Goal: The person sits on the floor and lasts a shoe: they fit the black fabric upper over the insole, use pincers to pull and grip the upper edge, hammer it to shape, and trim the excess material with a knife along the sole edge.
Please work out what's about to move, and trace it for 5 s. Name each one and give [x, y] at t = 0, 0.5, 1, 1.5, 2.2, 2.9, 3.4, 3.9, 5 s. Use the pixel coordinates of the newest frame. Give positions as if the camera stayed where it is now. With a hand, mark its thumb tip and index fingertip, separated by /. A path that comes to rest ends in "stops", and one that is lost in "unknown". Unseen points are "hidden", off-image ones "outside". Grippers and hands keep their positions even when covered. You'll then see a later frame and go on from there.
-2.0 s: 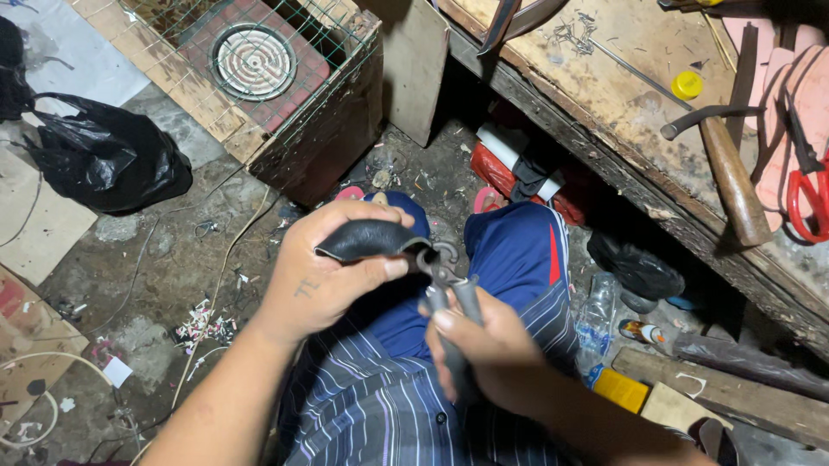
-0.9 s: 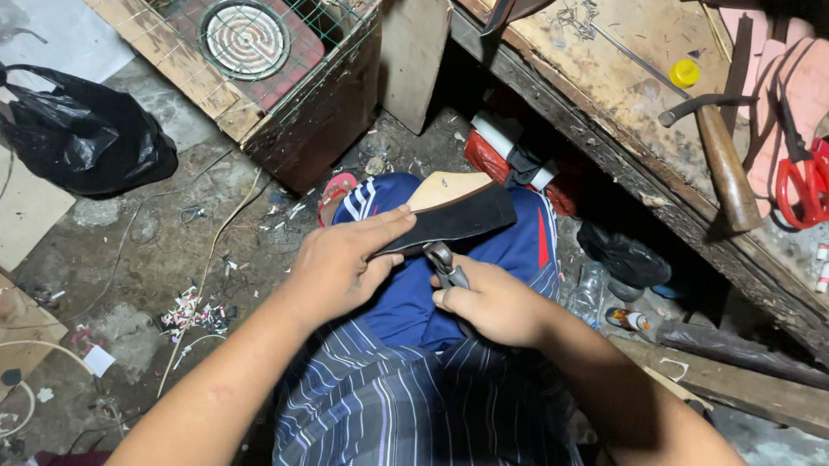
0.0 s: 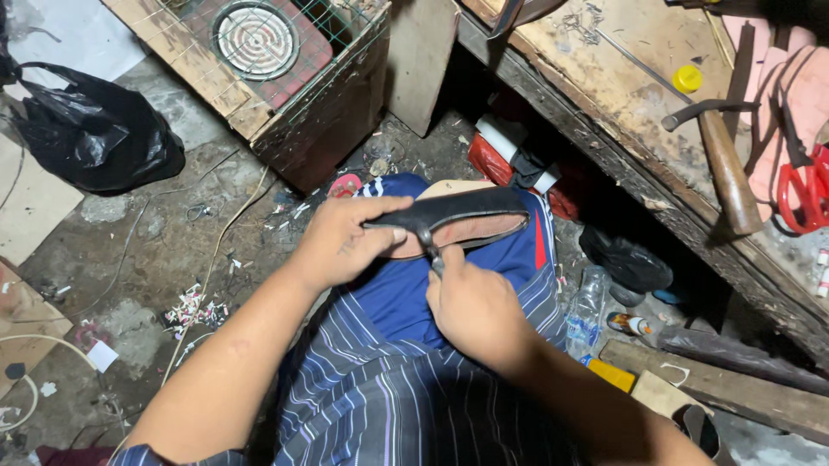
black shoe upper on a last: [447, 217] [464, 214] [465, 192] [419, 200] [487, 193] [484, 212] [507, 189] [510, 211] [539, 202]
metal pincers: [437, 261] [437, 260] [452, 240] [462, 273] [544, 230] [536, 247] [531, 200] [533, 232] [572, 254]
left hand: [394, 234]/[403, 202] [422, 225]/[427, 200] [417, 217]/[418, 177] [388, 214]/[386, 175] [501, 212]/[501, 157] [517, 232]/[523, 183] [518, 180]/[532, 152] [530, 204]/[541, 194] [529, 172]/[541, 145]
right hand: [431, 275]/[450, 259] [436, 280]/[453, 268] [448, 254]/[458, 235] [455, 287]/[461, 259] [524, 248]/[527, 229] [526, 254]/[542, 250] [519, 207]/[540, 200] [529, 257]/[545, 239] [540, 267]/[548, 251]

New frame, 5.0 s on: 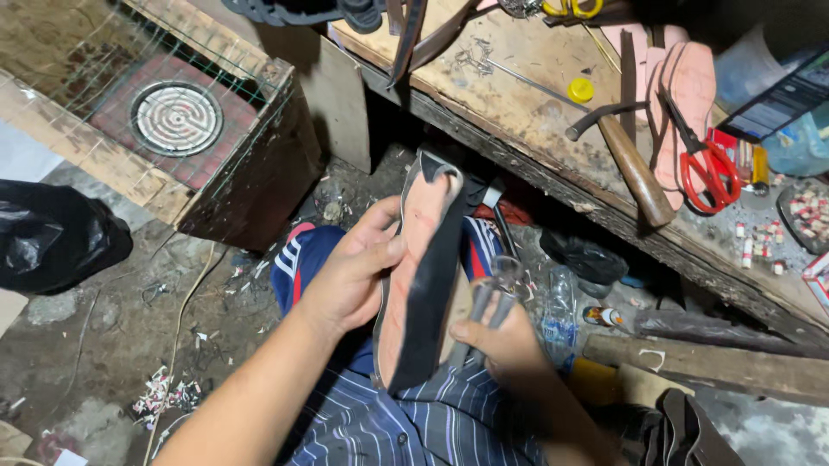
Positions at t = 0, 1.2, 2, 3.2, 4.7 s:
black shoe upper on a last: [422, 272] [310, 249] [348, 288] [286, 274] [94, 245]
metal pincers: [487, 304] [455, 359] [430, 354] [400, 343] [450, 239]
left hand: [402, 246]/[415, 211] [269, 239]/[308, 227] [331, 293]/[338, 282] [282, 296]/[288, 267] [92, 277]/[66, 243]
right hand: [456, 325]/[465, 303] [449, 380]/[463, 329] [400, 394]/[414, 338] [372, 362]/[386, 312] [440, 250]/[449, 229]

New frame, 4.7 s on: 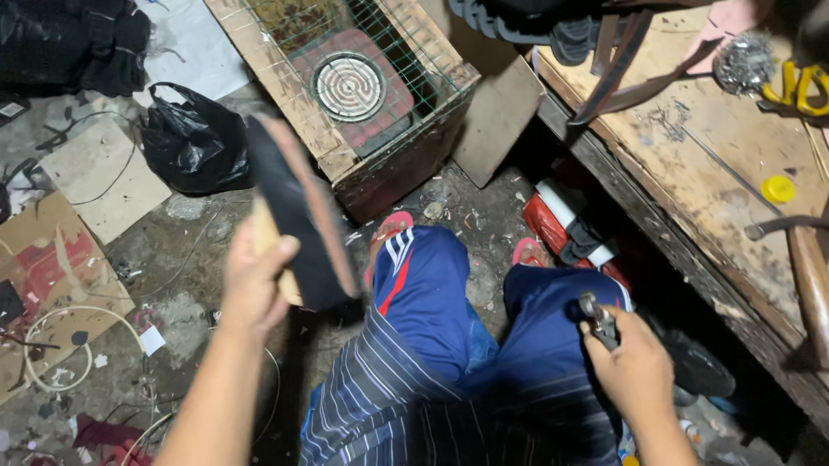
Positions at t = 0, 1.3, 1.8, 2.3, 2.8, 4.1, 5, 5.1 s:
black shoe upper on a last: [301, 214] [337, 49] [334, 49] [285, 137] [352, 242] [416, 368] [470, 338] [480, 338]
metal pincers: [600, 322] [585, 250] [583, 250] [571, 248] [461, 285] [486, 426] [521, 371] [525, 368]
left hand: [294, 243]/[279, 203] [318, 70]/[307, 69] [316, 67]/[305, 68] [286, 137]/[273, 139] [330, 284]/[365, 229] [422, 403]/[438, 352] [474, 346]/[480, 306] [482, 352]/[490, 305]
right hand: [584, 328]/[601, 311] [570, 245]/[586, 238] [557, 256]/[565, 247] [557, 248]/[572, 234] [431, 303]/[437, 270] [459, 441]/[462, 453] [506, 383]/[529, 310] [526, 390]/[544, 319]

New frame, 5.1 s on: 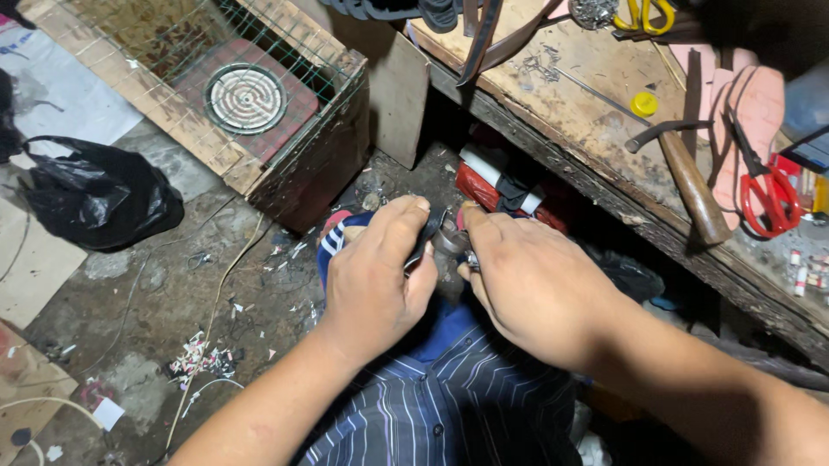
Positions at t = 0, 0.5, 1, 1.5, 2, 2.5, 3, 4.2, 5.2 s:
black shoe upper on a last: [422, 237] [357, 216] [397, 274] [457, 274] [477, 273] [460, 264] [462, 269] [453, 263] [460, 273]
metal pincers: [468, 256] [403, 234] [423, 272] [482, 301] [505, 289] [468, 292] [491, 302] [474, 292] [477, 303]
left hand: [429, 251]/[421, 204] [375, 226]/[353, 173] [385, 251]/[404, 227] [456, 274]/[468, 255] [470, 283]/[477, 256] [453, 252]/[459, 234] [459, 277]/[458, 256] [448, 272]/[450, 247] [450, 282]/[453, 253]
right hand: [472, 272]/[473, 213] [398, 243]/[405, 211] [421, 288]/[436, 266] [478, 326]/[485, 294] [507, 309]/[526, 298] [459, 328]/[480, 299] [491, 327]/[496, 296] [461, 295]/[476, 289] [469, 320]/[468, 306]

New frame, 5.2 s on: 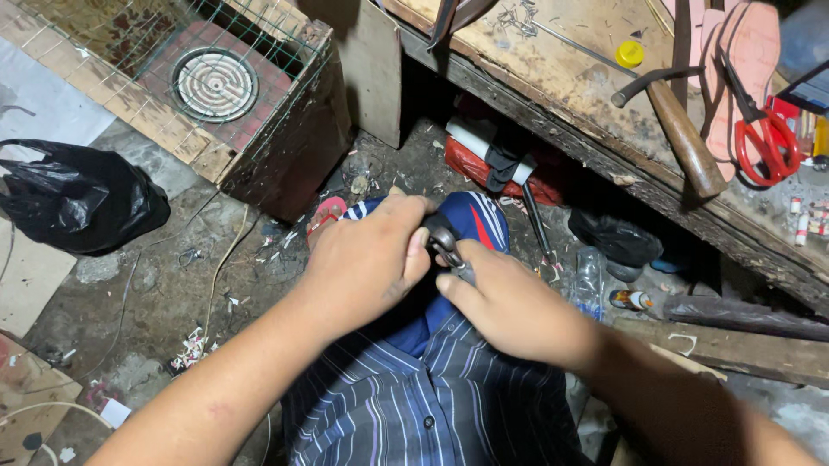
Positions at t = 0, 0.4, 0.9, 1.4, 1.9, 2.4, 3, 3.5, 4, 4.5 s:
black shoe upper on a last: [433, 230] [431, 219] [426, 218] [427, 209] [417, 212] [408, 203] [403, 204] [389, 209] stops
metal pincers: [457, 264] [429, 263] [439, 278] [422, 259] [427, 272] [414, 250] [416, 256] [396, 274] [396, 256] [406, 254]
left hand: [422, 240]/[424, 210] [417, 221]/[428, 195] [410, 227]/[417, 202] [408, 211]/[425, 187] [398, 224]/[401, 200] [394, 207]/[392, 197] [391, 218]/[391, 202] [369, 218]/[369, 202] [368, 220]/[356, 203] [369, 221]/[356, 208]
right hand: [450, 282]/[449, 268] [434, 297]/[445, 266] [440, 283]/[422, 273] [417, 276]/[429, 244] [423, 286]/[403, 284] [410, 265]/[415, 237] [408, 264]/[412, 246] [390, 278]/[371, 273] [386, 269]/[391, 256] [395, 263]/[395, 255]

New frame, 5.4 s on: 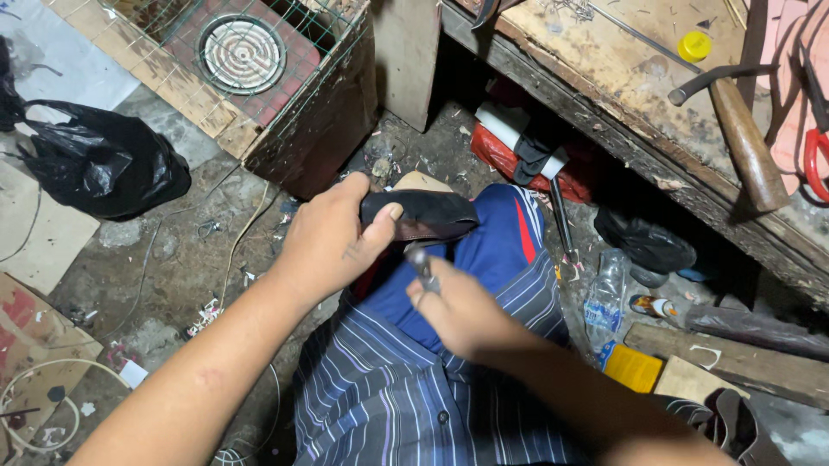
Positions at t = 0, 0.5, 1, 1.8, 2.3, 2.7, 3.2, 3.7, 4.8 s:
black shoe upper on a last: [418, 211] [426, 219] [422, 218] [420, 215] [418, 217] [415, 214] [409, 221] [462, 249] [481, 216]
metal pincers: [426, 276] [442, 263] [424, 255] [417, 284] [430, 301] [407, 287] [490, 340] [507, 338] [507, 338]
wooden-handled hammer: [741, 129] [741, 129] [741, 129] [741, 129] [741, 129] [741, 129] [741, 129] [742, 120] [589, 170]
left hand: [395, 213]/[361, 210] [409, 233]/[380, 225] [402, 233]/[367, 222] [401, 218]/[361, 212] [397, 231]/[364, 210] [400, 226]/[350, 208] [381, 235]/[352, 216] [464, 143]/[482, 173] [482, 101]/[515, 151]
right hand: [420, 291]/[409, 268] [436, 285]/[432, 268] [418, 274]/[421, 270] [407, 269]/[390, 273] [411, 272]/[397, 285] [387, 269]/[386, 277] [495, 361]/[488, 324] [739, 158]/[782, 150] [577, 201]/[584, 186]

